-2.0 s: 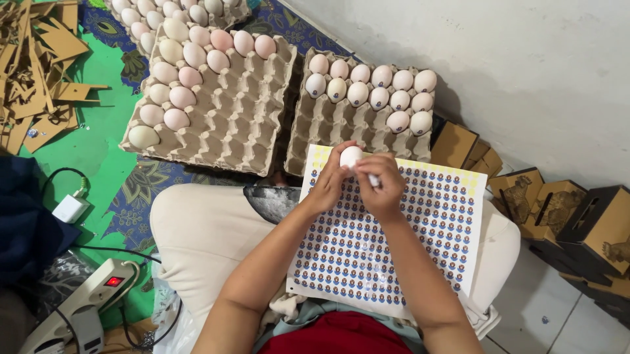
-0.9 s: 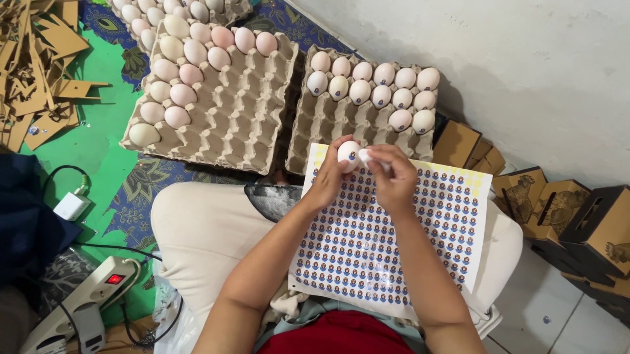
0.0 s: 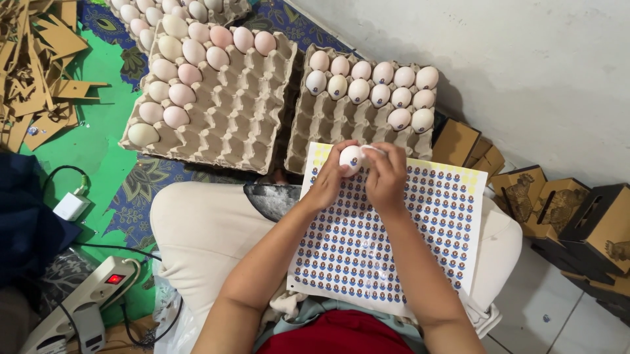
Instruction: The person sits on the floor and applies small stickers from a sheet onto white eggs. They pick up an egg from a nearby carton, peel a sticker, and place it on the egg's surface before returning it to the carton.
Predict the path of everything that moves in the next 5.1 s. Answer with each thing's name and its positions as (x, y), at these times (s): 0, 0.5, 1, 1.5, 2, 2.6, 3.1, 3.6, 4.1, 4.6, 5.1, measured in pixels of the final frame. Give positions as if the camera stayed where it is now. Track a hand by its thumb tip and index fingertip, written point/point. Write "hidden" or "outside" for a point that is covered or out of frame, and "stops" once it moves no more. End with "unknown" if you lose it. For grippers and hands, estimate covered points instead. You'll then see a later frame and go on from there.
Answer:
white egg with blue sticker: (351, 159) (350, 158) (342, 150) (345, 151) (349, 155) (349, 156) (351, 158) (350, 157) (346, 153) (350, 157) (346, 153)
crumpled white tissue: (370, 149) (369, 150) (353, 167) (355, 167) (357, 164) (369, 158) (371, 158) (366, 163) (356, 168) (365, 160) (357, 167)
left hand: (346, 163)/(357, 145) (343, 162)/(353, 143) (332, 156)/(343, 136) (334, 157)/(347, 139) (337, 159)/(353, 141) (340, 164)/(353, 142) (341, 166)/(355, 142) (341, 166)/(356, 142) (336, 161)/(349, 138) (341, 166)/(356, 143) (339, 161)/(351, 140)
right hand: (372, 152)/(363, 151) (371, 156)/(361, 154) (349, 169)/(337, 170) (354, 170)/(343, 168) (359, 167)/(347, 163) (368, 161)/(358, 158) (366, 160)/(355, 158) (361, 164)/(350, 161) (352, 170)/(341, 170) (364, 162)/(354, 161) (355, 169)/(344, 167)

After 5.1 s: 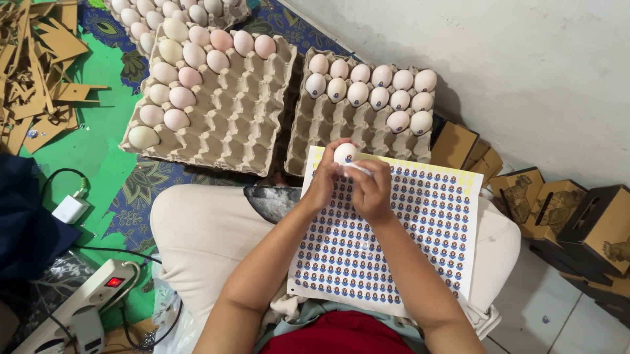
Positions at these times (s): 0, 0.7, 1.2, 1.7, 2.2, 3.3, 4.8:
white egg with blue sticker: (345, 154) (347, 156) (347, 155) (342, 156) (351, 160) (363, 156) (375, 117)
crumpled white tissue: (356, 168) (358, 165) (357, 167) (382, 158) (366, 157) (378, 168) hidden
left hand: (338, 162)/(350, 142) (339, 162)/(352, 144) (338, 159)/(352, 144) (339, 165)/(350, 141) (351, 170)/(355, 146) (366, 177)/(363, 136) (354, 180)/(330, 137)
right hand: (354, 170)/(344, 169) (357, 167)/(347, 165) (355, 170)/(345, 168) (392, 152)/(384, 149) (369, 161)/(364, 158) (348, 165)/(364, 153) (367, 119)/(382, 114)

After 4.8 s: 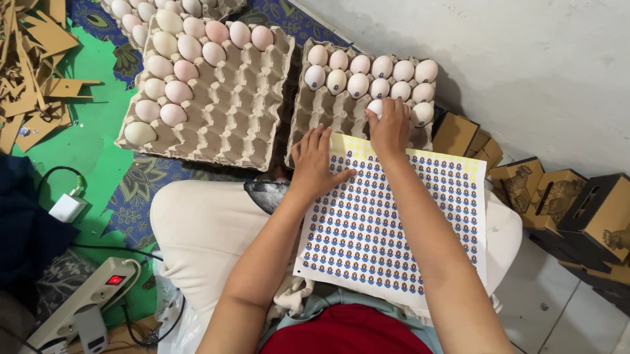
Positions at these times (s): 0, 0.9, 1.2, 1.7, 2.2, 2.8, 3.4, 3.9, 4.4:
crumpled white tissue: hidden (390, 151) (370, 163) (367, 165) (368, 161) (369, 156) (365, 149) (363, 143) (368, 154)
small blue sticker: hidden hidden (347, 160) (347, 160) (344, 161) (348, 154) (346, 142) (340, 143) hidden
left hand: (355, 173)/(331, 130) (351, 161)/(343, 150) (345, 149)/(338, 148) (345, 156)/(342, 155) (346, 158)/(346, 160) (333, 136)/(312, 114) (349, 150)/(326, 113) (337, 148)/(324, 118) (209, 116)/(175, 111)
right hand: (367, 111)/(382, 105) (365, 153)/(373, 149) (351, 165)/(353, 156) (348, 165)/(349, 154) (346, 164)/(344, 159) (351, 151)/(351, 153) (347, 137)/(347, 139) (342, 135)/(342, 132) (357, 133)/(356, 129)

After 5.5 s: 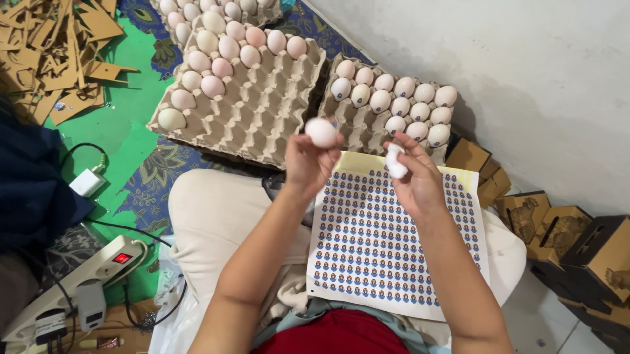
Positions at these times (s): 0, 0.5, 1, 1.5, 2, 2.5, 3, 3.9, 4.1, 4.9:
pale pink egg: (321, 133) (349, 157) (346, 160) (355, 162) (356, 157) (352, 158) (350, 161) stops
crumpled white tissue: (396, 161) (395, 158) (394, 154) (393, 151) (346, 175) (373, 175) (352, 163) (359, 153) (349, 170) (342, 170)
left hand: (308, 134)/(329, 122) (335, 145)/(360, 150) (333, 144)/(357, 155) (344, 152)/(362, 153) (321, 154)/(369, 149) (307, 153)/(360, 146) (338, 144)/(362, 155) (338, 140)/(360, 148) (347, 146)/(368, 157) (347, 147)/(367, 161)
right hand: (399, 159)/(396, 139) (345, 171)/(337, 166) (351, 170)/(347, 166) (397, 146)/(398, 140) (342, 179)/(346, 171) (377, 169)/(375, 156) (352, 168)/(341, 165) (366, 156)/(359, 154) (351, 164)/(345, 161) (347, 176)/(339, 173)

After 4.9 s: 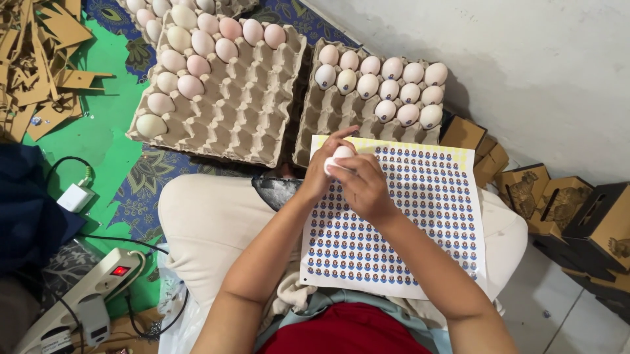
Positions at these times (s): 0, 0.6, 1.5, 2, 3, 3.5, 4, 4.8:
pale pink egg: (342, 157) (335, 163) (328, 161) (322, 158) (324, 154) (329, 157) stops
crumpled white tissue: (330, 165) (382, 132) (396, 144) (401, 153) (387, 156) (396, 150) (396, 151) (394, 145)
left hand: (334, 139)/(356, 152) (328, 139)/(350, 157) (321, 137)/(343, 153) (320, 133)/(338, 149) (319, 131)/(339, 144) (318, 131)/(345, 151) stops
right hand: (335, 171)/(327, 168) (390, 124)/(381, 120) (372, 136)/(370, 134) (370, 142)/(373, 143) (404, 132)/(388, 149) (379, 136)/(381, 140) (377, 138)/(378, 140) (406, 141)/(403, 120)

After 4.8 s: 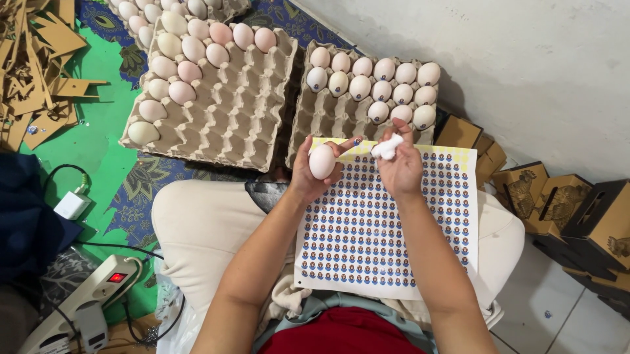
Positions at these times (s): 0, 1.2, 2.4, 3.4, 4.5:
crumpled white tissue: (387, 148) (379, 133) (372, 147) (371, 143) (376, 145)
right hand: (399, 143)/(396, 122) (388, 137)/(390, 137) (386, 145)/(376, 139) (361, 154)/(373, 132) (364, 147)/(367, 139)

